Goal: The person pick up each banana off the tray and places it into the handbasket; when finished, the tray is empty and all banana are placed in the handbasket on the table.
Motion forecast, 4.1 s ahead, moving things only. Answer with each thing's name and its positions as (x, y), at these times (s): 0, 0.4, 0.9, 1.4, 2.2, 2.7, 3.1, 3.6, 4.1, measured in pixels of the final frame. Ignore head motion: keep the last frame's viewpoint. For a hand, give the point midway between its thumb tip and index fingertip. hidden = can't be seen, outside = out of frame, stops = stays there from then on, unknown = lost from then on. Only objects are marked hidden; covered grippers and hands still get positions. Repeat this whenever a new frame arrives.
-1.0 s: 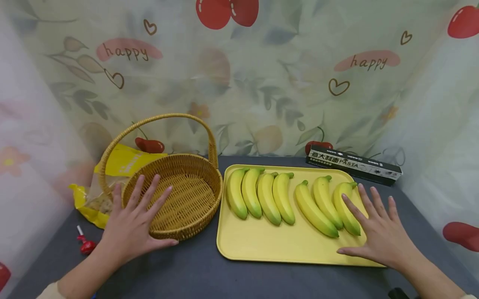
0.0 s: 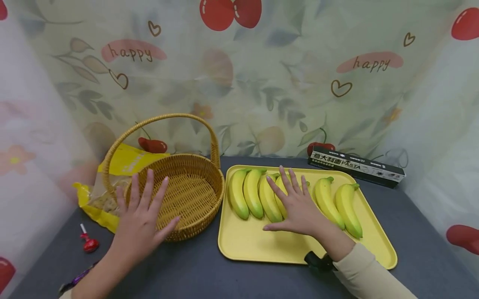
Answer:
yellow banana: (237, 194) (237, 194) (237, 194) (236, 194) (237, 190) (239, 184) (236, 185) (215, 195) (177, 188)
yellow banana: (280, 194) (280, 194) (280, 194) (288, 198) (293, 200) stops
left hand: (176, 198) (125, 175) (136, 185) (142, 200) stops
right hand: (265, 201) (239, 187) (236, 175) (237, 181) (237, 187) (238, 182) (237, 187) (219, 198) (181, 190)

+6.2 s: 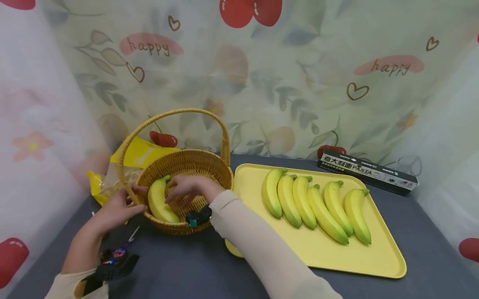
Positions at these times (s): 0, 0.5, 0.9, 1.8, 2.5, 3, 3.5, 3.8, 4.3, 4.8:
yellow banana: (270, 193) (270, 193) (270, 193) (269, 190) (256, 188) (257, 186) (255, 178) (243, 183) (203, 182) (189, 180)
right hand: (169, 192) (187, 184) (221, 183) (259, 182) (255, 188) (257, 186) (254, 185) (246, 191) (211, 189) (194, 184)

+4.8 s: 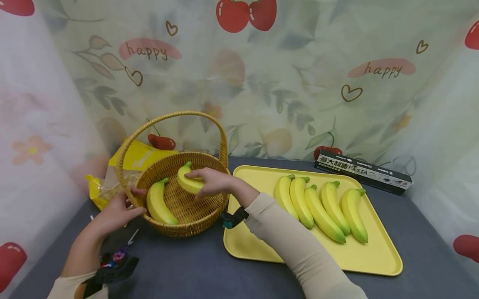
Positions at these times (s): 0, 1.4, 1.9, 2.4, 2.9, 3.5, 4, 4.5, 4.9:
yellow banana: (188, 182) (174, 201) stops
yellow banana: (283, 197) (283, 197) (283, 197) (283, 197) (282, 205) (273, 199) (270, 196) (252, 186) (224, 196)
right hand: (192, 185) (185, 186) (220, 182) (264, 178) (275, 182) (268, 192) (267, 190) (249, 189) (226, 199)

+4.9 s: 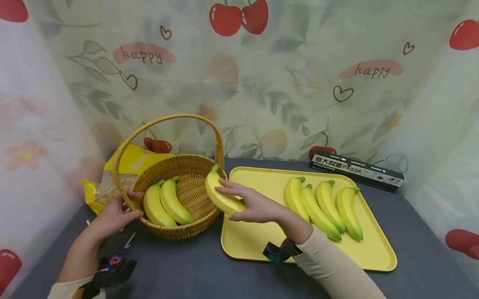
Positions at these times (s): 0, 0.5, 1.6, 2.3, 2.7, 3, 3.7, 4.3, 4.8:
yellow banana: (219, 194) (187, 188) (186, 199) stops
yellow banana: (293, 199) (293, 199) (293, 199) (293, 199) (293, 199) (293, 199) (290, 201) (280, 198) (276, 197)
right hand: (223, 199) (191, 190) (184, 188) (217, 177) (249, 177) (271, 175) (285, 181) (276, 191) (274, 192)

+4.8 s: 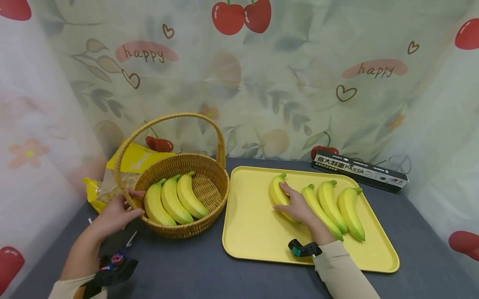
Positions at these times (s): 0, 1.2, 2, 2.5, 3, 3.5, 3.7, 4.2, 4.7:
yellow banana: (278, 197) (232, 186) (181, 191) (151, 202) stops
right hand: (275, 192) (234, 190) (183, 191) (149, 191) (169, 190) (213, 191) (229, 190) (270, 195) (303, 197)

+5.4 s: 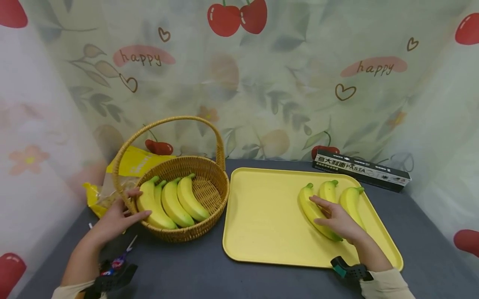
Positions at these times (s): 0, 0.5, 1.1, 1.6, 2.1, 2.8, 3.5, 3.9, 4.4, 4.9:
yellow banana: (314, 213) (308, 212) (307, 211) (307, 210) (311, 207) (295, 198) (255, 192) (227, 191) (187, 195) (172, 189)
right hand: (309, 206) (303, 210) (301, 209) (302, 210) (307, 207) (292, 200) (258, 197) (234, 197) (193, 199) (174, 190)

